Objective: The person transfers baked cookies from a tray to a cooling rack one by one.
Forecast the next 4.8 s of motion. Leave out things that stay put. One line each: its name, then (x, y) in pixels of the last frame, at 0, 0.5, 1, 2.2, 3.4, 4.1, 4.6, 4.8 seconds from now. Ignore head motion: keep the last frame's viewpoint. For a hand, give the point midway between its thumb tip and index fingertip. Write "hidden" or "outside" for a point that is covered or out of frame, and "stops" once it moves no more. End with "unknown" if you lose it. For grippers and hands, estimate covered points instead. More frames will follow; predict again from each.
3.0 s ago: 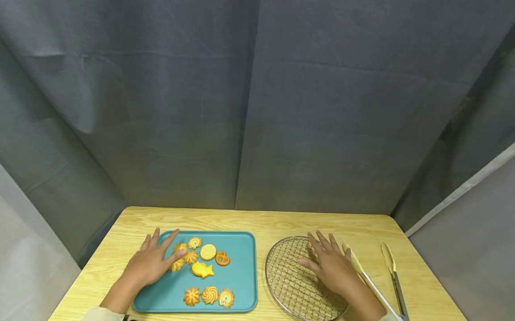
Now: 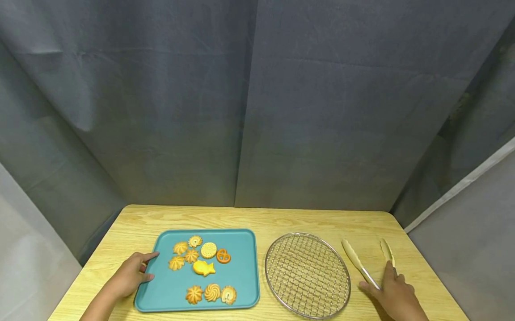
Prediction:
metal tongs with cream tips: (381, 281) (382, 281) (384, 279) (387, 274) (389, 270) (376, 268) (364, 271) (360, 272)
right hand: (379, 269) (382, 271) (387, 264) (391, 263) (388, 259) (374, 260) (361, 260) (356, 260)

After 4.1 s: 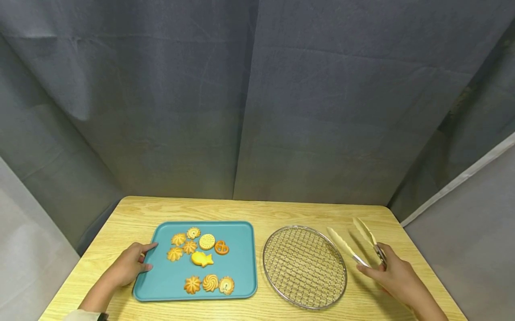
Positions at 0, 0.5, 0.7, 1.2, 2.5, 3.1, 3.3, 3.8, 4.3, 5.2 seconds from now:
metal tongs with cream tips: (373, 260) (361, 263) (357, 264) (349, 265) (313, 269) (293, 274) (289, 276) (280, 275) (269, 267) (257, 259)
right hand: (370, 252) (357, 253) (353, 253) (346, 254) (312, 260) (295, 267) (291, 268) (282, 269) (272, 261) (260, 254)

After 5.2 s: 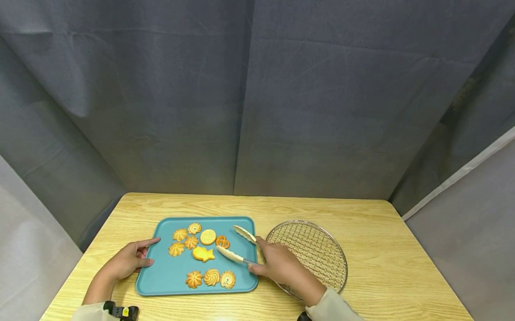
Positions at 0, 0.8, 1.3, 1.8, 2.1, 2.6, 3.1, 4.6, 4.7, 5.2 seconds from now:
metal tongs with cream tips: (257, 254) (252, 255) (252, 255) (255, 254) (259, 254) (268, 256) (276, 255) (306, 257) stops
orange pretzel-shaped cookie: (223, 242) (225, 240) (225, 239) (227, 237) (232, 236) (240, 238) (249, 236) (280, 235) stops
right hand: (261, 249) (254, 250) (255, 249) (258, 248) (263, 249) (272, 251) (281, 251) (309, 253) stops

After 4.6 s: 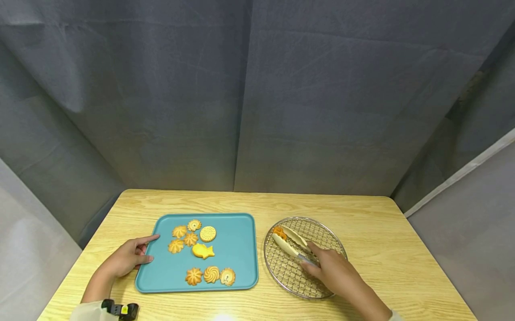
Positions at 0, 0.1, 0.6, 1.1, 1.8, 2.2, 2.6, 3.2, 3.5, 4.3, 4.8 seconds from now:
metal tongs with cream tips: (307, 255) (307, 255) (307, 256) (307, 256) (306, 257) (302, 257) (298, 259) (293, 263) (290, 264) (276, 276) (265, 282)
right hand: (310, 250) (311, 251) (311, 251) (310, 250) (308, 251) (306, 253) (301, 254) (296, 258) (293, 260) (278, 271) (269, 279)

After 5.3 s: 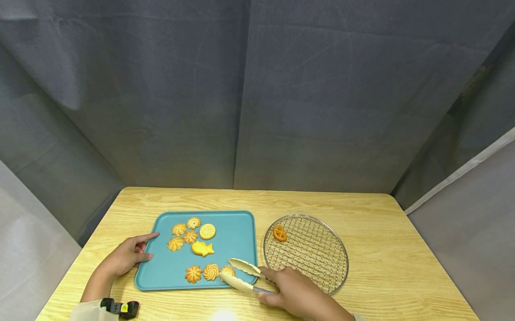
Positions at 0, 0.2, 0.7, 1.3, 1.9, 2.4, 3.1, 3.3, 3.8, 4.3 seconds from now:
metal tongs with cream tips: (262, 284) (262, 284) (263, 282) (263, 272) (261, 276) (264, 273) (272, 271) (276, 271) (281, 269) (289, 266)
round ridged cookie with dark center: (227, 273) (227, 273) (227, 273) (228, 267) (229, 264) (231, 261) (239, 255) (243, 255) (249, 252) (257, 248)
right hand: (265, 279) (265, 279) (266, 278) (266, 269) (266, 272) (268, 270) (276, 265) (280, 265) (286, 264) (294, 262)

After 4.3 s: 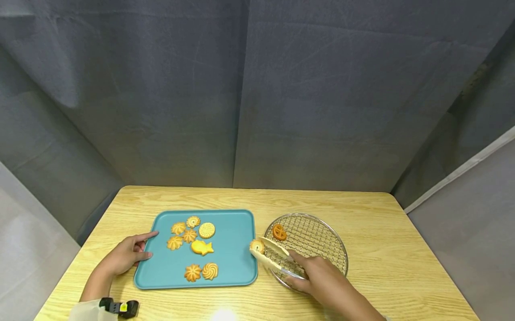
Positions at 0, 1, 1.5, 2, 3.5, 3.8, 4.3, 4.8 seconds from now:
metal tongs with cream tips: (289, 265) (302, 264) (303, 265) (304, 265) (290, 266) (285, 268) (278, 272) (271, 276)
round ridged cookie with dark center: (257, 247) (273, 244) stops
right hand: (293, 261) (306, 261) (308, 262) (308, 260) (292, 260) (287, 262) (281, 267) (275, 271)

